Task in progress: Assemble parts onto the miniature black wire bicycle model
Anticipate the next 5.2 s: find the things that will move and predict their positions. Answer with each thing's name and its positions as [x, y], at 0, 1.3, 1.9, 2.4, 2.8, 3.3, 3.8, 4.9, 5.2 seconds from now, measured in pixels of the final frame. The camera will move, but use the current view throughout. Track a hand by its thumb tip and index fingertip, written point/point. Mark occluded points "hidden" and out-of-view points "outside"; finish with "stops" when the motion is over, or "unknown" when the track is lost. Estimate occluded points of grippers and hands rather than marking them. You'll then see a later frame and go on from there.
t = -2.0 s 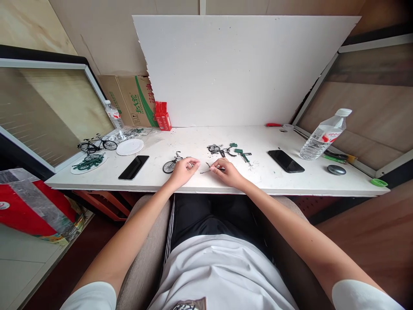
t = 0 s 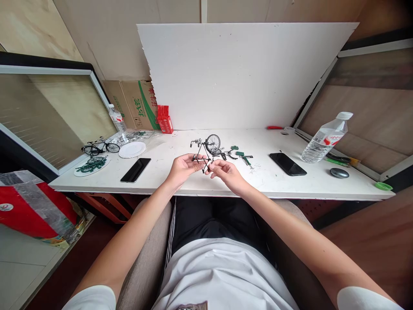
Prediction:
small thin black screwdriver: hidden hidden hidden hidden hidden hidden [216, 171] [214, 162] [214, 162]
right hand: [211, 166]/[209, 170] [211, 168]/[211, 175] [209, 169]/[211, 175] [210, 169]/[209, 174] [210, 170]/[208, 174] [209, 171]/[208, 176] [219, 170]/[220, 170] [218, 163]/[216, 163] [217, 164]/[215, 163]

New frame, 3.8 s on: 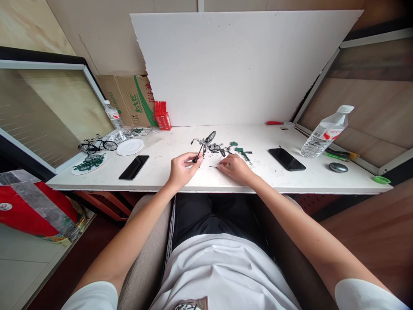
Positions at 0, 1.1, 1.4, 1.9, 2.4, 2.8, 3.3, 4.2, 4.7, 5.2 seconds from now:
partly assembled black miniature bicycle: [203, 146] [201, 147] [202, 148] [202, 149] [203, 149] [202, 149] [202, 149] [203, 149] [206, 149] [210, 151]
small thin black screwdriver: [215, 167] [212, 158] [212, 159] [213, 159] [213, 160] [212, 160] [212, 160] [211, 162] [211, 164] [214, 160]
right hand: [219, 166]/[220, 167] [217, 160]/[214, 159] [216, 160]/[214, 160] [217, 160]/[214, 160] [217, 161]/[214, 161] [216, 161]/[214, 161] [215, 161]/[214, 162] [213, 164]/[217, 168] [213, 166]/[216, 169] [212, 165]/[216, 172]

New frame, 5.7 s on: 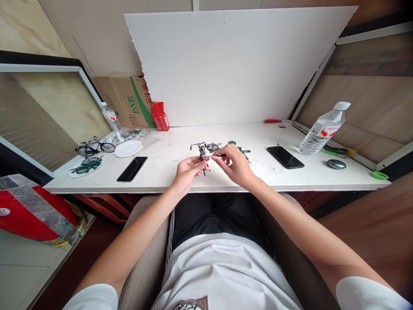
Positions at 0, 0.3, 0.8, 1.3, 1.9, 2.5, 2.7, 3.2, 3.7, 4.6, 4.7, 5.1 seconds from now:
small thin black screwdriver: [215, 156] [215, 156] [217, 156] [217, 157] [217, 159] [216, 160] [216, 160] [222, 152] [218, 167] stops
left hand: [208, 162]/[206, 159] [209, 162]/[206, 161] [209, 164]/[206, 163] [209, 163]/[205, 163] [210, 164]/[204, 164] [210, 165]/[202, 165] [211, 166]/[201, 168] [203, 159]/[201, 158] [197, 157]/[195, 160] [196, 164]/[188, 163] stops
right hand: [215, 158]/[215, 158] [215, 160]/[214, 159] [215, 160]/[215, 161] [214, 159]/[215, 162] [214, 161]/[216, 163] [213, 162]/[216, 166] [213, 161]/[218, 166] [221, 152]/[220, 159] [217, 167]/[219, 168] [226, 152]/[223, 154] [227, 151]/[223, 154] [225, 148]/[224, 154]

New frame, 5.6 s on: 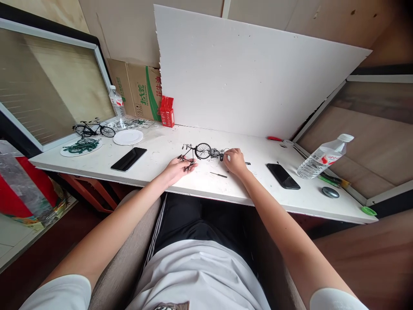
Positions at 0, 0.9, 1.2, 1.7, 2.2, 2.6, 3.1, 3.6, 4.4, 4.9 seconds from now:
partly assembled black miniature bicycle: [194, 153] [193, 152] [194, 153] [201, 156] [201, 156] [202, 157] [202, 158] [197, 155] [196, 154] [197, 157]
small thin black screwdriver: [219, 175] [219, 175] [219, 175] [219, 175] [219, 175] [219, 175] [219, 175] [219, 175] [211, 168] [209, 170]
left hand: [192, 163]/[189, 161] [189, 165]/[186, 163] [189, 166]/[188, 162] [196, 169]/[190, 164] [196, 170]/[191, 162] [195, 170]/[192, 163] [199, 169]/[195, 163] [196, 165]/[193, 162] [197, 166]/[192, 159] [199, 168]/[198, 160]
right hand: [225, 155]/[222, 158] [220, 154]/[220, 154] [204, 166]/[205, 166] [202, 166]/[203, 167] [202, 164]/[204, 166] [202, 164]/[204, 166] [203, 162]/[206, 167] [217, 174]/[217, 172] [206, 168]/[202, 167] [204, 169]/[201, 168]

